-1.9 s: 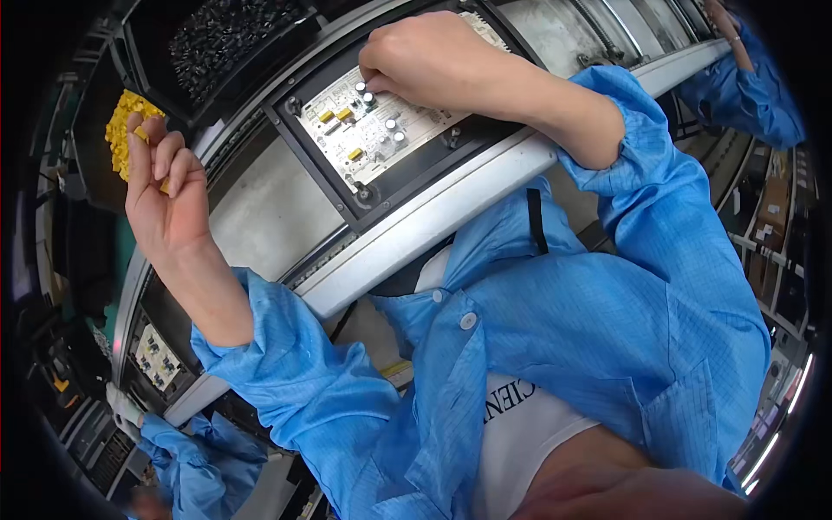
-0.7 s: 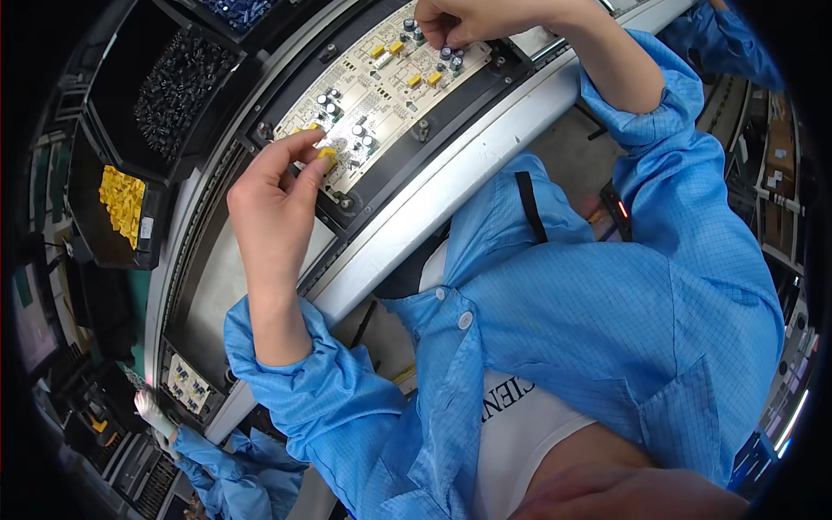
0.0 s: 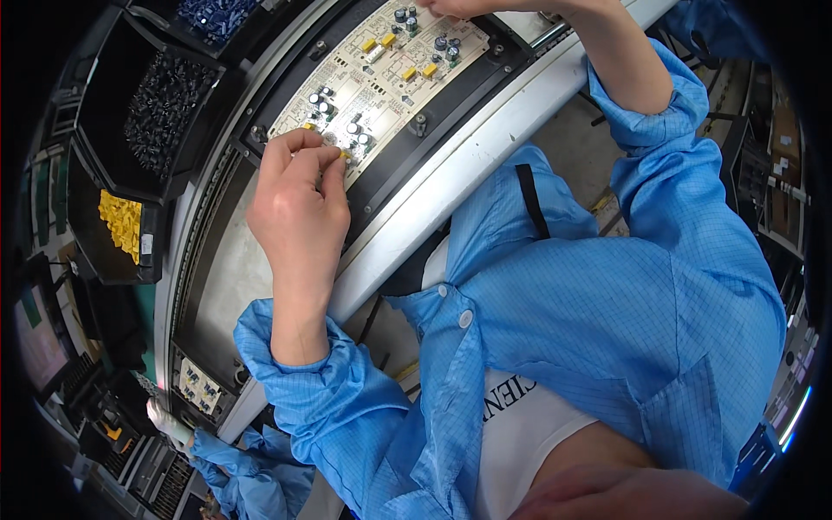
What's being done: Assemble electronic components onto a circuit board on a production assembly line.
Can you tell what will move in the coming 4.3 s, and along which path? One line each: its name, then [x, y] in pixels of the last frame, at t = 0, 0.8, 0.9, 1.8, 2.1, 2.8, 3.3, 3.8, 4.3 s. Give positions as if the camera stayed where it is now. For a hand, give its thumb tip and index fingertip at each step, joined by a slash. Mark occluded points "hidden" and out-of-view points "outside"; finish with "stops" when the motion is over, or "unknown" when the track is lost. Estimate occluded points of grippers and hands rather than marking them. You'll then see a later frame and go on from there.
circuit board in black carrier: [380, 94] [380, 94] [380, 94] [380, 94] [380, 94] [356, 122] [357, 122] [345, 132] [347, 134]
left hand: [337, 161]/[334, 157] [183, 181]/[192, 158] [219, 166]/[230, 146] [304, 172]/[314, 156] [263, 196]/[284, 180] [112, 133]/[102, 130] [195, 66]/[179, 45] [191, 69]/[182, 58] [206, 63]/[202, 46]
right hand: [445, 10]/[430, 7] [377, 89]/[369, 87] [371, 92]/[363, 87] [382, 59]/[363, 39] outside [336, 48]/[375, 45] [338, 45]/[378, 41] [336, 76]/[367, 56] [337, 60]/[378, 56]

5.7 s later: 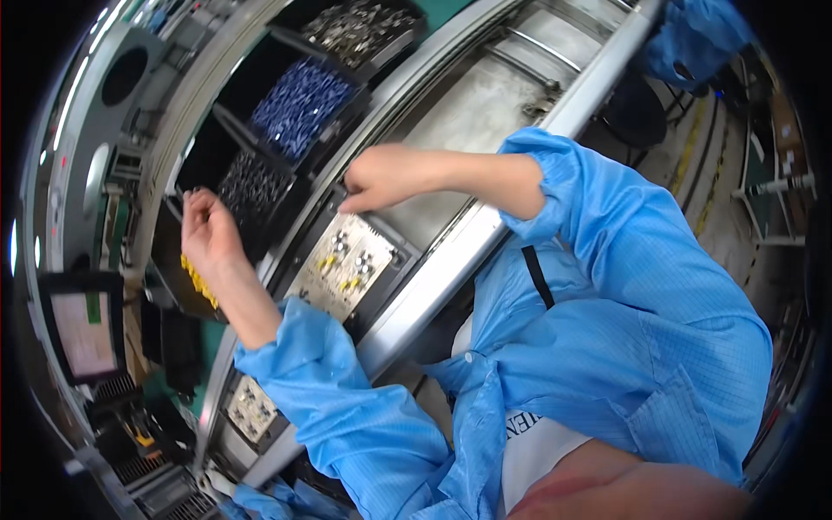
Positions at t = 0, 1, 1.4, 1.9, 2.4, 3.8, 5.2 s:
small blue capacitor: hidden hidden hidden hidden [329, 183] [340, 222] hidden
handful of small black capacitors: [192, 194] [309, 240] [323, 237] [307, 236] [324, 237] [276, 272] [283, 244]
left hand: [185, 201]/[183, 189] [302, 239]/[302, 230] [316, 239]/[317, 231] [303, 236]/[304, 219] [322, 240]/[320, 231] [261, 248]/[277, 236] [279, 244]/[281, 231]
right hand: [347, 213]/[370, 197] [297, 111]/[299, 107] [291, 117]/[294, 115] [273, 122]/[269, 124] [334, 178]/[331, 183] [343, 217]/[348, 219] [339, 47]/[341, 42]

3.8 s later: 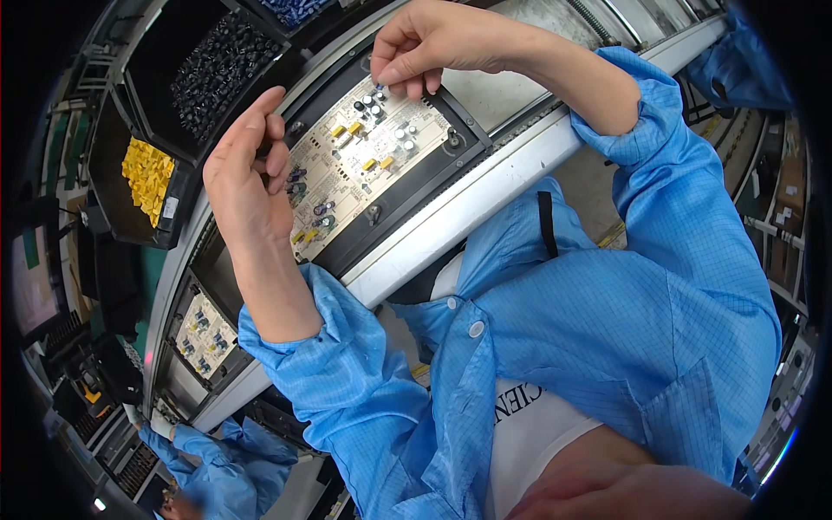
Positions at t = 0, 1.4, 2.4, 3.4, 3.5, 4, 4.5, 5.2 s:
handful of small black capacitors: [265, 146] [286, 102] hidden [296, 103] [297, 102] [314, 104] [333, 109] [378, 145]
small metal connectors: hidden hidden hidden [445, 56] [442, 58] [433, 60] [427, 56] [416, 48]
left hand: [250, 105]/[276, 93] [280, 101]/[286, 84] unknown
right hand: [388, 79]/[391, 84] outside outside [451, 52]/[454, 56] [452, 56]/[458, 56] [448, 49]/[454, 43] [421, 29]/[458, 43] [430, 51]/[404, 59]

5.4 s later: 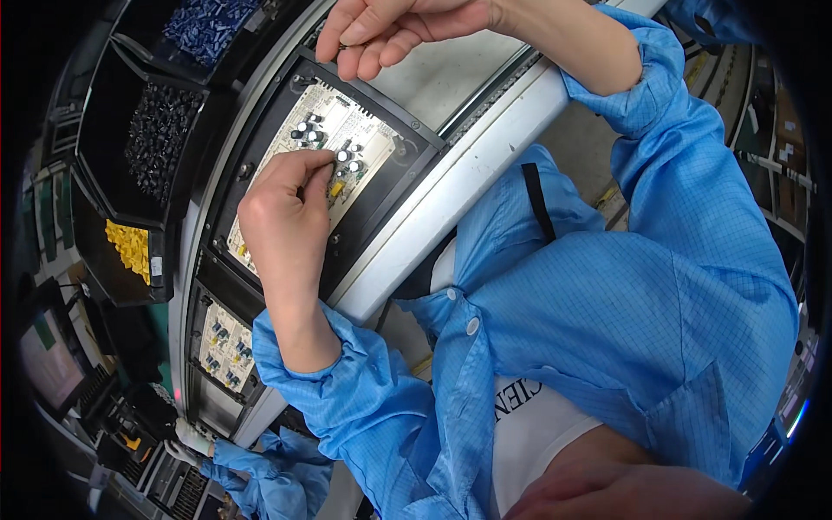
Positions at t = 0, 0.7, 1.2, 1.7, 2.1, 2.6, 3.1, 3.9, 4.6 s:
handful of small black capacitors: [334, 160] [335, 151] [279, 164] [228, 180] [203, 187] [256, 172] [264, 181] [213, 188] [192, 139]
small metal connectors: [345, 44] [331, 46] [357, 81] [403, 90] [410, 79] hidden hidden [326, 111] [330, 114]
left hand: [323, 165]/[323, 155] [327, 159]/[325, 153] [315, 148]/[316, 139] [201, 157]/[208, 127] [167, 165]/[183, 135] [245, 176]/[246, 166] [259, 184]/[254, 175] [217, 172]/[216, 150] [181, 148]/[202, 140]
right hand: [352, 36]/[328, 55] [343, 40]/[324, 47] [365, 77]/[377, 76] [407, 72]/[416, 63] [416, 57]/[425, 44] outside/[334, 19] outside/[344, 5] [345, 93]/[344, 92] [334, 90]/[348, 68]

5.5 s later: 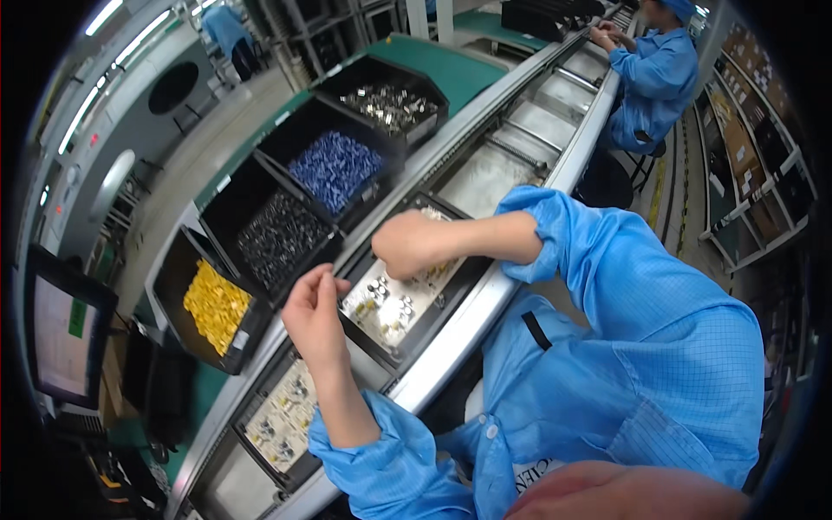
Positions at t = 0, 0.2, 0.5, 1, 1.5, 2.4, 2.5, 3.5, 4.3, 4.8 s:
handful of small black capacitors: hidden hidden hidden hidden [344, 270] [398, 286] [398, 289] [400, 277] [351, 275] [355, 261]
small metal connectors: hidden hidden hidden hidden [409, 249] [399, 208] [396, 209] [411, 238] [438, 252] [438, 252]
left hand: [325, 275]/[329, 267] [330, 268]/[333, 259] [331, 270]/[334, 261] [330, 264]/[332, 256] [338, 268]/[340, 260] [392, 291]/[391, 284] [391, 292]/[391, 286] [395, 282]/[399, 270] [366, 274]/[361, 255] [351, 263]/[346, 256]
right hand: [400, 265]/[403, 258] [406, 257]/[409, 251] [406, 256]/[408, 249] [413, 239]/[412, 234] [414, 241]/[413, 233] [401, 205]/[383, 211] [399, 204]/[380, 209] [418, 237]/[414, 237] [433, 240]/[448, 233] [445, 235]/[450, 229]

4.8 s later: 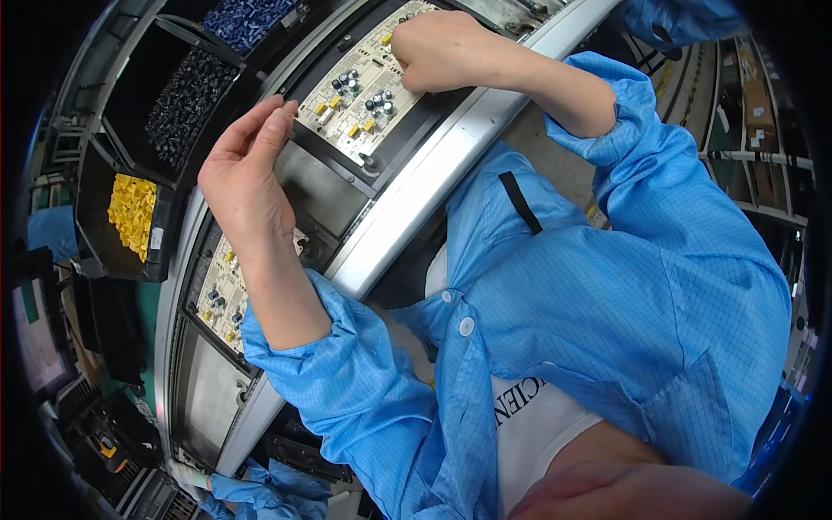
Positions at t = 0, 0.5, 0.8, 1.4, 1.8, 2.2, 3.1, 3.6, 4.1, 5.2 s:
circuit board in black carrier: [370, 81] [370, 81] [370, 81] [370, 81] [370, 81] [383, 75] outside outside stops
handful of small black capacitors: [286, 104] [285, 108] [312, 113] [350, 98] [334, 103] [273, 122] [272, 118] hidden hidden hidden
left hand: [279, 107]/[275, 99] [277, 109]/[283, 99] [305, 115]/[308, 102] [346, 103]/[344, 93] [331, 109]/[331, 94] [269, 124]/[267, 115] [268, 121]/[266, 113] [269, 111]/[266, 103] [248, 123]/[242, 112] [128, 202]/[116, 194]
right hand: [420, 67]/[428, 61] [408, 64]/[426, 60] [437, 86]/[450, 88] [458, 96]/[468, 98] [448, 114]/[453, 108] [425, 133]/[423, 126] [522, 21]/[518, 14] [355, 94]/[356, 83] [325, 115]/[326, 110] [336, 120]/[341, 106]

